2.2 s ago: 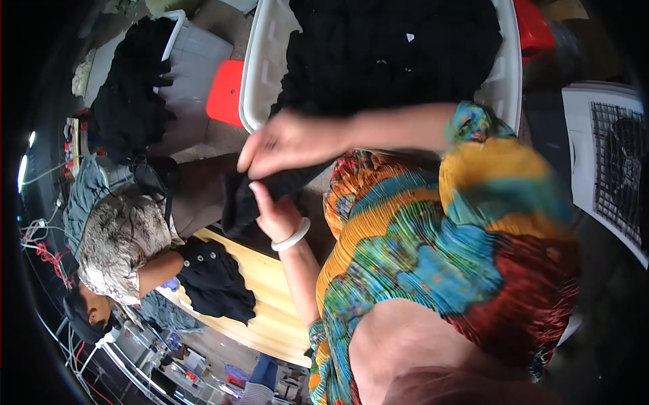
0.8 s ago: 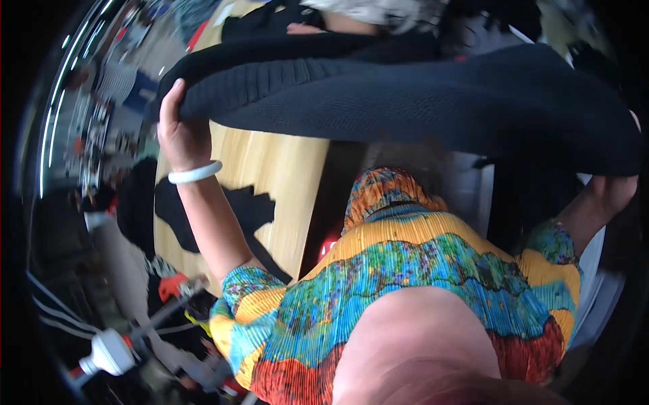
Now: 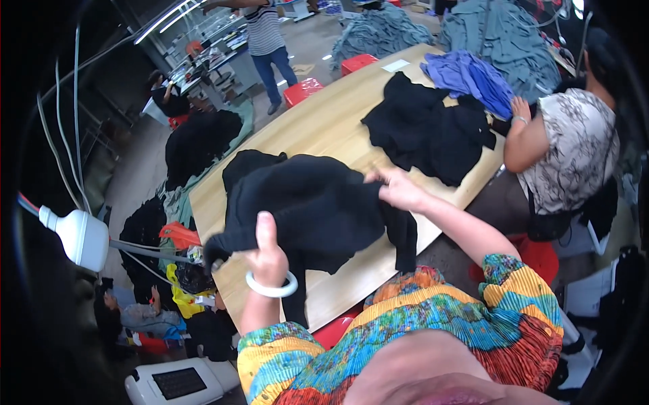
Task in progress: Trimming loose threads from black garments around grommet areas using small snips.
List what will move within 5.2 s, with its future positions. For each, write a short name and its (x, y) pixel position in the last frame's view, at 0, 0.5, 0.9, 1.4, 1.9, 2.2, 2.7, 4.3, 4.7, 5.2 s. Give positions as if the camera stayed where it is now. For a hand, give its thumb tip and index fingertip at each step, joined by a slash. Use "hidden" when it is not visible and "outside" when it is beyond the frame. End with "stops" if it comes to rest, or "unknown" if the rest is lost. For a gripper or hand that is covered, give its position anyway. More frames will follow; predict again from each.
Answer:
black knit cardigan with buttons: (309, 208) (327, 235) (353, 222) (351, 207) (345, 202) (347, 212) (348, 212) (347, 210) (350, 210) (352, 215)
small thread snips: hidden (346, 214) (353, 167) (360, 133) (365, 150) (340, 170) (335, 176) (341, 171) (339, 169) (350, 188)
left hand: (259, 216)/(257, 195) (317, 207)/(342, 214) (313, 222)/(305, 221) (305, 212)/(325, 207) (306, 221)/(300, 204) (317, 217)/(307, 206) (328, 211)/(314, 197) (336, 225)/(338, 224) (337, 231)/(338, 236) (318, 224)/(323, 227)
right hand: (373, 189)/(367, 184) (337, 232)/(314, 194) (341, 186)/(339, 187) (357, 159)/(339, 159) (356, 163)/(349, 159) (331, 191)/(315, 184) (328, 185)/(331, 186) (332, 179)/(335, 180) (329, 177)/(336, 176) (344, 193)/(344, 184)

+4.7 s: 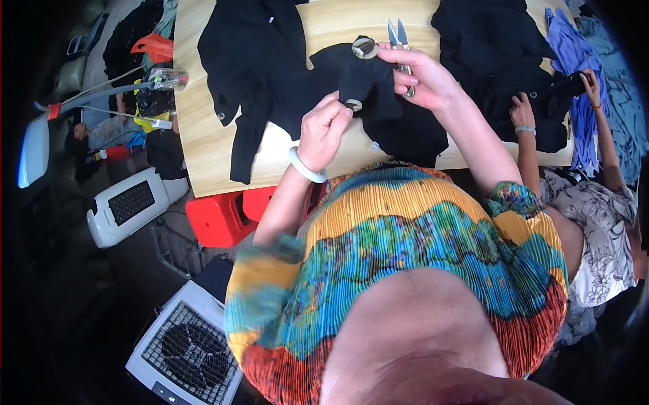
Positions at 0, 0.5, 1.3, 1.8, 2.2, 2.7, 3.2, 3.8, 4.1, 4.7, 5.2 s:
black knit cardigan with buttons: (380, 104) (378, 103) (388, 120) (390, 120) (389, 119) (389, 116) (384, 104) (384, 108) (387, 104) (392, 113) (392, 104)
small thread snips: (401, 49) (397, 72) (371, 90) (371, 86) (374, 80) (375, 84) (388, 44) (398, 50) (406, 64) (384, 98) (418, 70)
left hand: (350, 115)/(347, 119) (331, 90)/(334, 97) (336, 95)/(342, 103) (335, 88)/(340, 83) (333, 98)/(339, 88) (318, 84)/(331, 71) (364, 104)/(356, 98) (342, 116)/(343, 85) (332, 92)/(347, 77) (345, 102)/(359, 89) (341, 109)/(350, 86)
right hand: (380, 50)/(390, 53) (385, 75)/(393, 61) (369, 96)/(370, 86) (358, 103)/(356, 74) (357, 89)/(356, 76) (362, 98)/(353, 80) (369, 56)/(367, 50) (379, 59)/(377, 51) (386, 72)/(380, 62) (369, 102)/(361, 88) (397, 73)/(397, 52)

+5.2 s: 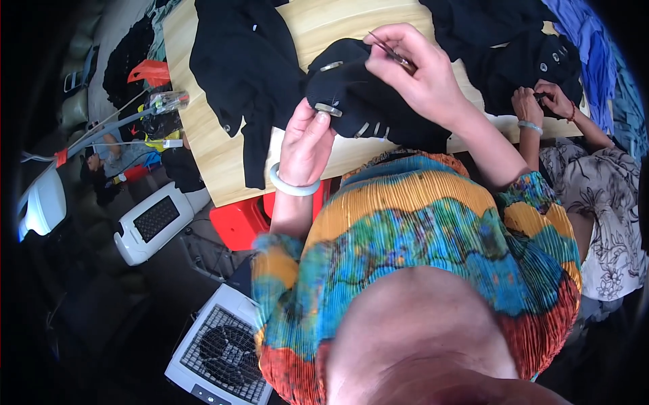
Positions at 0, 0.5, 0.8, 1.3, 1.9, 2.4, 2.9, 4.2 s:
black knit cardigan with buttons: (375, 96) (371, 72) (372, 70) (372, 68) (377, 84) (375, 112) (378, 92) (373, 90)
small thread snips: (396, 56) (371, 102) (367, 101) (364, 101) (367, 87) (357, 88) (381, 24) (396, 73)
left hand: (323, 110)/(329, 85) (326, 116)/(325, 88) (331, 114)/(330, 88) (334, 112)/(335, 87) (329, 109)/(338, 89) (310, 90)/(325, 73) (342, 109)/(354, 90) (320, 98)/(332, 69)
right hand: (373, 64)/(370, 42) (370, 115)/(368, 98) (368, 114)/(366, 98) (361, 114)/(366, 99) (358, 99)/(347, 80) (350, 99)/(341, 80) (363, 33)/(362, 32) (389, 89)/(388, 62)

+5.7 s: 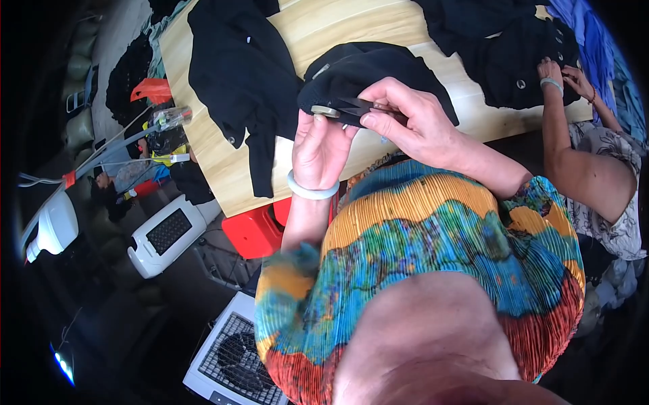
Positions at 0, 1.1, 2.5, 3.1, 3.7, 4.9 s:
black knit cardigan with buttons: (373, 76) (378, 113) (375, 114) (367, 95) (371, 72) (368, 91)
small thread snips: (367, 108) (356, 85) (360, 95) (385, 68) (370, 107) (367, 88)
left hand: (312, 114)/(322, 88) (316, 90)/(327, 79) (328, 107)/(339, 92) (323, 111)/(325, 84) (327, 119)/(323, 88) (306, 97)/(317, 76)
right hand: (367, 121)/(368, 105) (352, 102)/(333, 70) (353, 102)/(340, 91) (376, 81)/(374, 54) (369, 121)/(371, 107) (355, 111)/(341, 72)

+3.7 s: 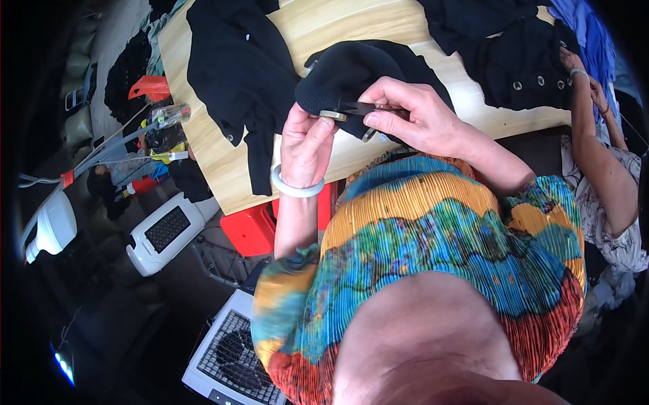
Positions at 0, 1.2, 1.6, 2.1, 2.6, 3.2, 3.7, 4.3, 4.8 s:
black knit cardigan with buttons: (370, 73) (367, 91) (373, 103) (375, 80) (385, 75) (371, 101) (376, 66) (376, 62) (369, 95)
small thread snips: (369, 108) (366, 89) (369, 71) (358, 89) (347, 70) (368, 52) (359, 108) (360, 101) (385, 56)
left hand: (325, 121)/(321, 89) (304, 98)/(315, 77) (319, 92)/(324, 76) (287, 78)/(303, 65) (303, 68)/(315, 67) (310, 111)/(321, 84) (324, 118)/(335, 98) (311, 115)/(322, 84) (314, 120)/(325, 88)
right hand: (369, 123)/(370, 108) (354, 113)/(340, 73) (347, 78)/(349, 71) (343, 112)/(332, 83) (331, 96)/(330, 73) (344, 70)/(338, 53) (354, 109)/(344, 97) (353, 108)/(343, 96) (363, 72)/(369, 48)

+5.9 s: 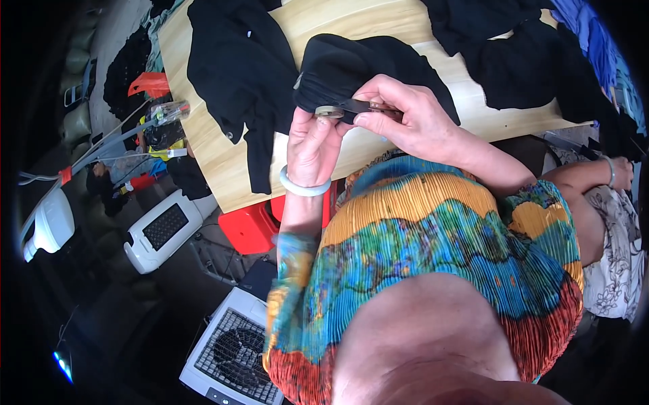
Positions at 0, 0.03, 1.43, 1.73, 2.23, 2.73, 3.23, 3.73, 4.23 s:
black knit cardigan with buttons: (375, 69) (376, 68) (381, 90) (399, 89) (417, 82) (408, 47) (350, 123) (425, 77) (323, 132)
small thread snips: (363, 107) (364, 105) (372, 59) (421, 26) outside hidden outside hidden hidden
left hand: (319, 118)/(319, 85) (321, 117)/(321, 85) (416, 130)/(415, 124) (357, 50)/(351, 37) outside outside unknown
right hand: (363, 119)/(363, 104) (364, 118)/(364, 103) (379, 66)/(377, 58) (419, 30)/(411, 19) unknown

